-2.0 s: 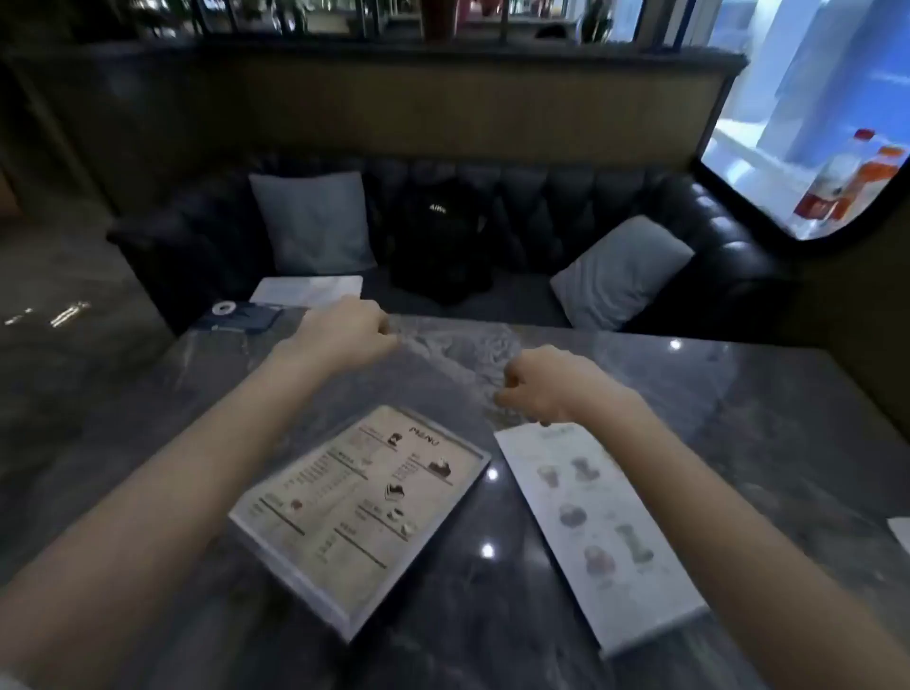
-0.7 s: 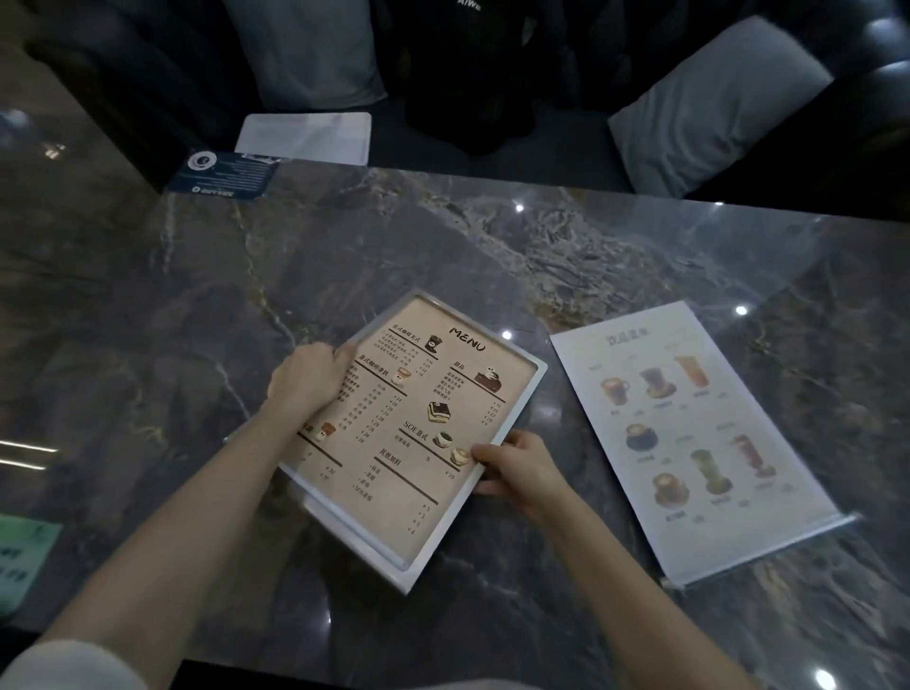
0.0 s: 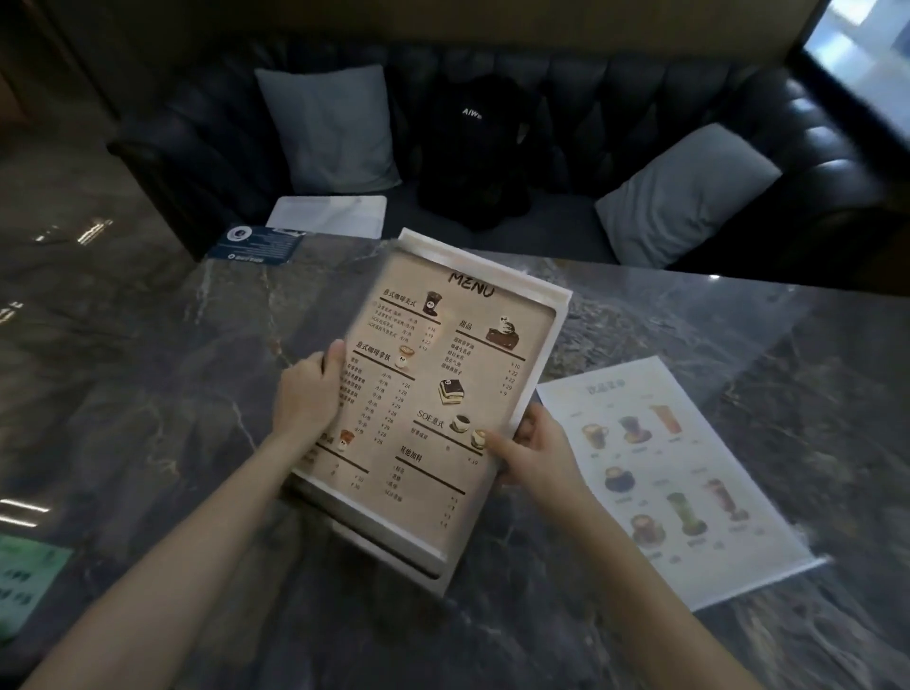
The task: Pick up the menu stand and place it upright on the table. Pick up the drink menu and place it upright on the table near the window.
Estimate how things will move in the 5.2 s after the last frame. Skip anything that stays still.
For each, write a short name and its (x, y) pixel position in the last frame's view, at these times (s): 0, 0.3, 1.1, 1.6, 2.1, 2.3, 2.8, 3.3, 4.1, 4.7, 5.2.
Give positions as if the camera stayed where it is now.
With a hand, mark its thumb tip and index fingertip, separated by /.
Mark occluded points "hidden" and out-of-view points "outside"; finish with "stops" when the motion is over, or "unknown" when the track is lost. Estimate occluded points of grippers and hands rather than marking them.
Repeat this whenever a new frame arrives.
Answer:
brown framed menu stand: (424, 403) (453, 390) (436, 397) (420, 401) (426, 411) stops
white drink menu stand: (668, 477) (668, 477) (668, 477) (668, 477) (668, 477) (668, 477) (668, 477) (644, 478) (677, 438) (787, 406) outside
left hand: (339, 339)/(338, 389) (359, 333)/(368, 379) (344, 350)/(369, 370) (335, 359)/(348, 357) (440, 445)/(409, 401) (559, 492)/(548, 445) (635, 539)/(599, 484) (628, 544)/(591, 510) (659, 476)/(650, 478) (799, 413)/(788, 414) outside
right hand: (482, 430)/(496, 407) (520, 422)/(529, 392) (487, 460)/(501, 437) (477, 474)/(487, 452) (522, 474)/(514, 469) (613, 465)/(607, 465) (786, 530)/(773, 483) (777, 550)/(767, 517) (823, 588)/(815, 554) outside outside

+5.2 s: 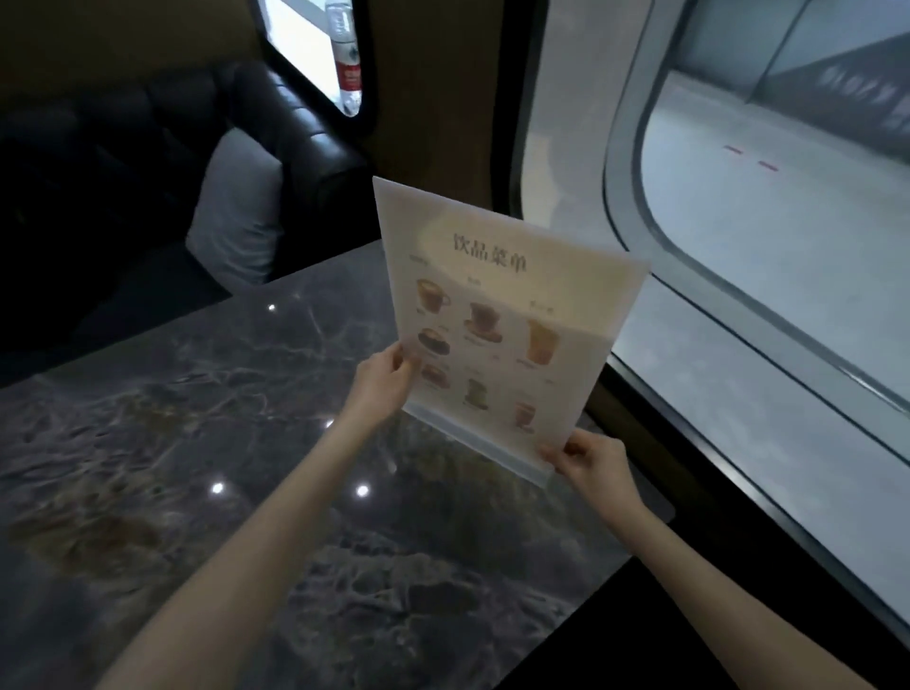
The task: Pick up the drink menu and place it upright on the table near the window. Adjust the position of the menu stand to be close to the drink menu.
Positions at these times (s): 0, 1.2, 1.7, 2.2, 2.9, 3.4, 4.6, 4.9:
white drink menu stand: (491, 339) (595, 339) (594, 343) (610, 345) stops
left hand: (415, 349)/(420, 347) (545, 342)/(538, 326) (525, 373)/(513, 360) (429, 442)/(427, 444) outside outside outside outside
right hand: (542, 448)/(537, 434) (609, 451)/(610, 460) (610, 463)/(625, 455) (524, 447)/(526, 459) outside outside outside outside

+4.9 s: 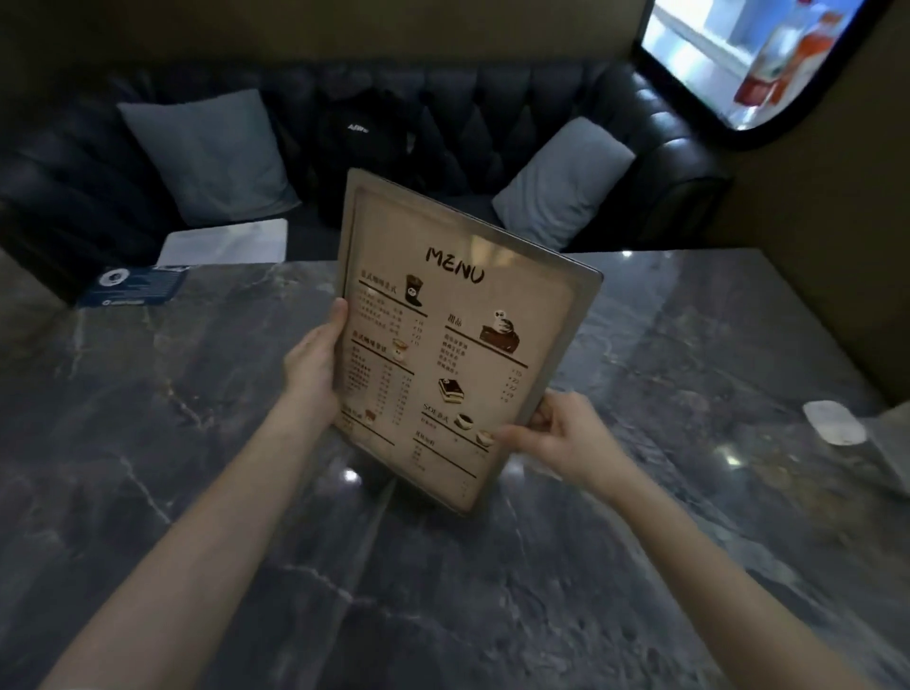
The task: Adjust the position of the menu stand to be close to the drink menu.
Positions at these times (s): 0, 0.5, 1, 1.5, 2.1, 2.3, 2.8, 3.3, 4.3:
brown framed menu stand: (444, 349) (709, 310) (906, 289) outside (878, 268) (878, 272) (860, 278) (847, 287) (868, 284)
left hand: (351, 300)/(362, 321) (620, 253)/(609, 275) (816, 230)/(787, 252) (860, 213)/(843, 229) (825, 218)/(818, 231) (827, 221)/(816, 236) (792, 250)/(770, 249) (817, 312)/(795, 321) (796, 346)/(790, 352)
right hand: (491, 429)/(488, 406) (754, 400)/(756, 377) outside outside (874, 343)/(883, 330) (874, 345)/(877, 332) (876, 341)/(875, 330) (896, 342)/(880, 345) outside

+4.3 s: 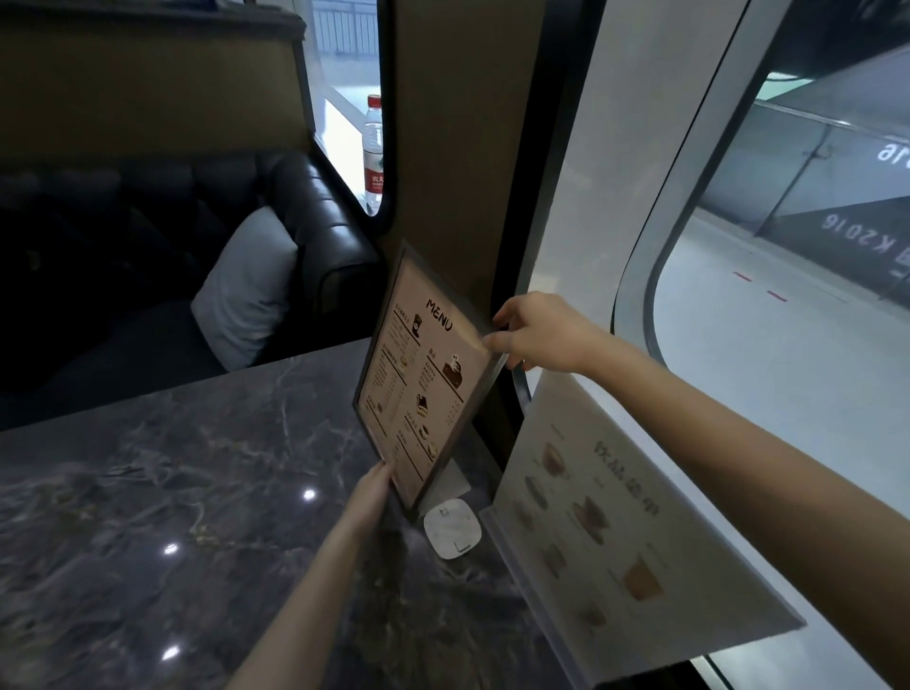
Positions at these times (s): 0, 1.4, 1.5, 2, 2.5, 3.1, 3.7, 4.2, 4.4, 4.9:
brown framed menu stand: (422, 381) (438, 372) (440, 371) (456, 366) (464, 361) (476, 358) (474, 371) stops
white drink menu stand: (597, 534) (597, 534) (597, 534) (597, 534) (597, 534) (597, 534) (594, 526) (587, 505) (574, 494) (577, 489)
left hand: (390, 458)/(401, 459) (402, 437)/(428, 441) (403, 435)/(428, 439) (423, 431)/(440, 428) (433, 429)/(454, 431) (474, 476)/(481, 481) (540, 601)/(516, 547) (519, 588)/(494, 536) (505, 581)/(480, 532) (505, 575)/(480, 527)
right hand: (477, 336)/(487, 328) (496, 322)/(503, 335) (500, 322)/(507, 337) (516, 318)/(519, 333) (523, 316)/(525, 328) (544, 332)/(559, 363) (595, 395)/(592, 415) (608, 363)/(611, 379) (595, 358)/(603, 373) (596, 353)/(601, 370)

